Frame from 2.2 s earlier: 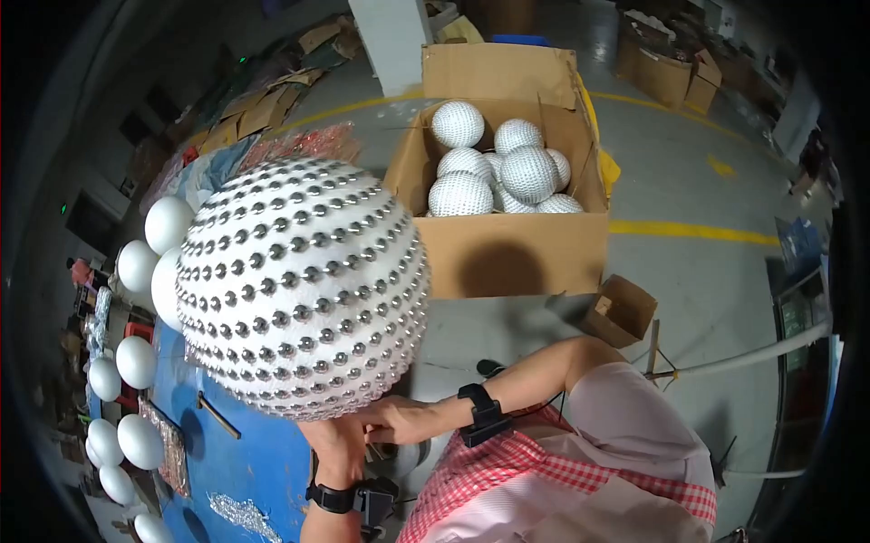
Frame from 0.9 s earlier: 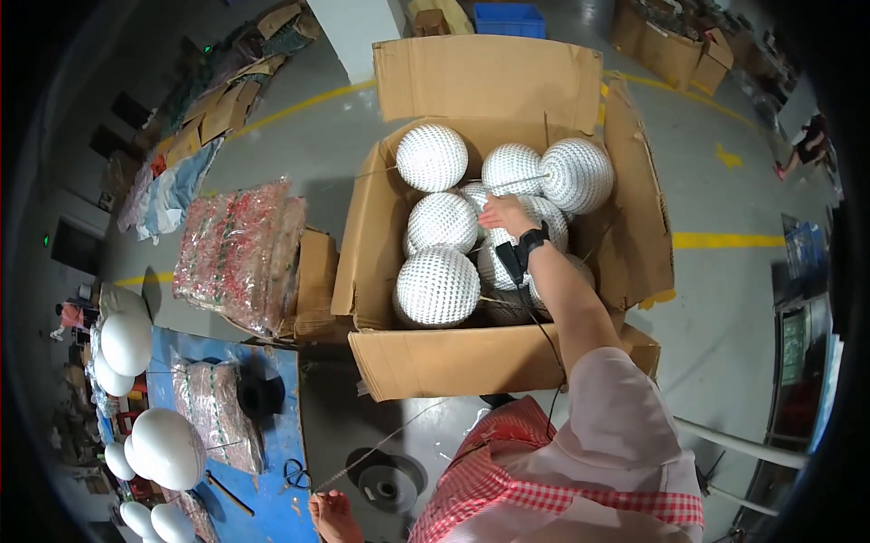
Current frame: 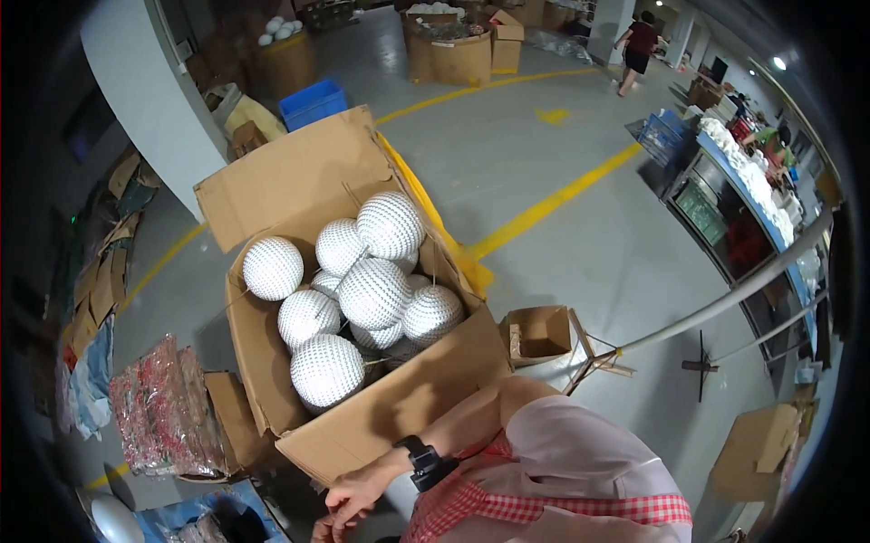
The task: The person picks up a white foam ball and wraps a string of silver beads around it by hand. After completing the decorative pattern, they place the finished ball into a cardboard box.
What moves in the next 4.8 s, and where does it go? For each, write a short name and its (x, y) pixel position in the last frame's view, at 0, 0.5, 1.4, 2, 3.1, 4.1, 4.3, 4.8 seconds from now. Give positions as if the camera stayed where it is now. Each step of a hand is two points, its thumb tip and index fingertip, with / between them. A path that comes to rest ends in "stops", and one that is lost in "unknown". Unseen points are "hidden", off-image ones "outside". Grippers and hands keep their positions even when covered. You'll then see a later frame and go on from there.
half-beaded foam ball on a rod: (117, 523) (117, 523) outside outside hidden outside outside (408, 459)
string of silver beads: hidden hidden outside outside hidden (481, 481) (500, 470) (553, 463)
left hand: (343, 527)/(346, 520) outside outside outside outside outside outside (455, 519)/(456, 515)
right hand: (343, 527)/(349, 519) outside outside (352, 536)/(354, 537) (376, 542)/(386, 541) (474, 485)/(477, 484) (495, 470)/(498, 469) (547, 459)/(544, 461)

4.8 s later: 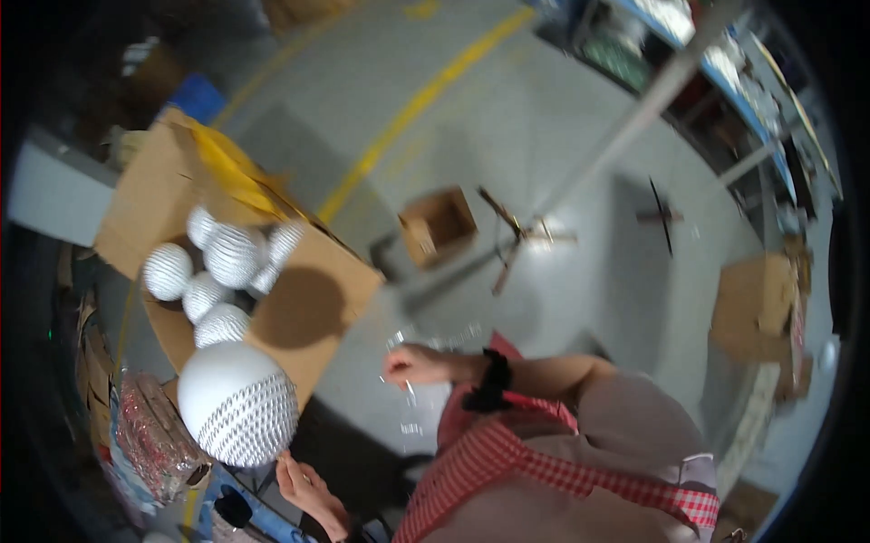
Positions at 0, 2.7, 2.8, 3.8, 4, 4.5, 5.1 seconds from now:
half-beaded foam ball on a rod: (238, 403) outside outside outside outside outside outside
string of silver beads: (405, 386) outside outside outside outside outside outside
left hand: (287, 460)/(292, 456) outside outside outside outside outside outside
right hand: (391, 382)/(393, 384) outside outside outside outside outside outside

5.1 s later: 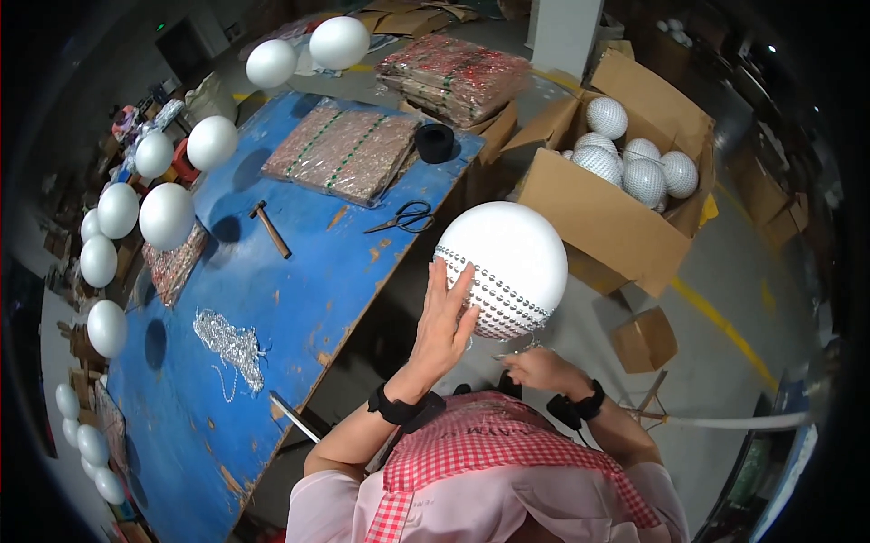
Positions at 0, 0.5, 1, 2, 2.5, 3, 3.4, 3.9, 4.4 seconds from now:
string of silver beads: (514, 353) (542, 341) (533, 333) (536, 321) (535, 321) (537, 335) (569, 354) (569, 374) (568, 360)
left hand: (475, 312)/(465, 268) (484, 318)/(438, 252) (492, 329)/(501, 291) (508, 338)/(517, 299) (508, 339)/(521, 301) (506, 331)/(522, 299) (478, 323)/(493, 294) (487, 336)/(516, 314) (489, 338)/(500, 300)
right hand: (513, 369)/(504, 358) (555, 348)/(554, 343) (536, 338)/(545, 333) (540, 326)/(545, 317) (546, 329)/(545, 321) (555, 349)/(556, 340) (594, 373)/(600, 371) (584, 400)/(584, 398) (587, 380)/(587, 380)

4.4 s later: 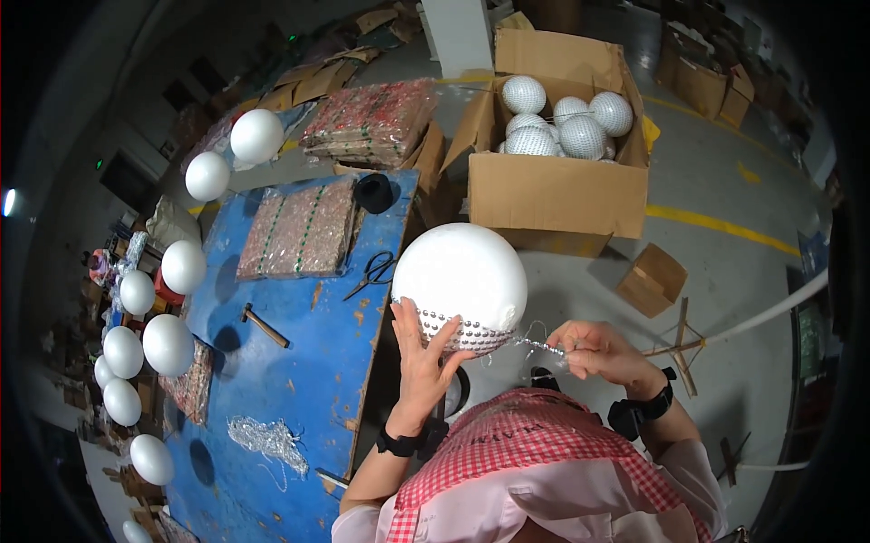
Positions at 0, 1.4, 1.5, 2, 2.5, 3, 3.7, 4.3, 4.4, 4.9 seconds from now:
string of silver beads: (541, 346) (527, 328) (527, 326) (511, 363) (521, 341) (518, 334) (519, 319) (510, 318) (506, 318) (503, 322)
left hand: (466, 354)/(456, 319) (457, 349)/(459, 324) (456, 348)/(463, 325) (452, 348)/(479, 324) (447, 347)/(463, 325) (438, 345)/(471, 320) (450, 344)/(450, 316) (455, 347)/(419, 310) (464, 349)/(414, 306) (449, 345)/(393, 304)
right hand: (567, 357)/(568, 358) (550, 329)/(553, 335) (549, 327)/(552, 333) (531, 378)/(528, 385) (547, 349)/(540, 358) (547, 345)/(542, 352) (537, 319)/(537, 325) (514, 315)/(522, 322) (512, 316)/(519, 321) (517, 326)/(521, 330)

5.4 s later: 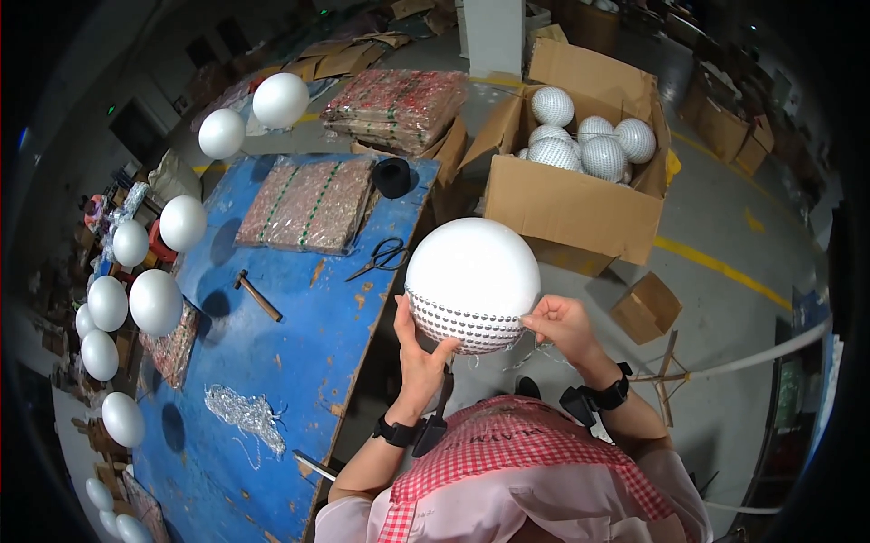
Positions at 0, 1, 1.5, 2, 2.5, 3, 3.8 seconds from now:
half-beaded foam ball on a rod: (473, 285) (467, 284) (461, 289) (459, 289) (453, 291) stops
string of silver beads: (518, 320) (504, 318) (520, 315) (535, 343) (555, 355) (491, 340) (476, 345)
left hand: (459, 342)/(406, 297) (456, 341)/(402, 302) (479, 344)/(399, 306) (465, 347)/(400, 313) (449, 348)/(443, 330) (471, 351)/(469, 335) (470, 347)/(467, 349)
right hand: (524, 321)/(530, 326) (511, 317)/(523, 329) (523, 315)/(539, 331) (559, 319)/(560, 326) (570, 322)/(558, 307) (509, 336)/(500, 334) (491, 352)/(486, 349)

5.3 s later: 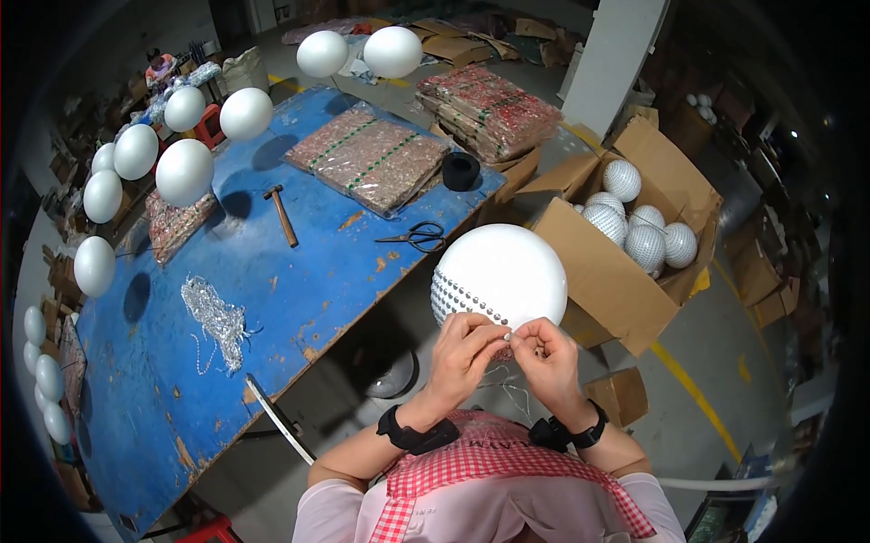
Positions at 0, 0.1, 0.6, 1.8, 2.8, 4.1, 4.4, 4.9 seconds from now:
string of silver beads: (508, 338) (509, 338) (505, 334) (505, 323) (541, 326) (552, 342) (546, 333) (543, 332)
left hand: (499, 345)/(503, 329) (499, 344)/(503, 332) (494, 334)/(491, 328) (493, 332)/(495, 322) (494, 315)/(485, 306) (478, 305)/(463, 295) (472, 298)/(459, 290) (490, 311)/(450, 277)
right hand: (512, 341)/(517, 341) (514, 342)/(517, 343) (514, 342)/(518, 339) (514, 326)/(519, 328) (558, 342)/(563, 344) (569, 350)/(568, 360) (558, 337)/(558, 347) (556, 340)/(555, 346)

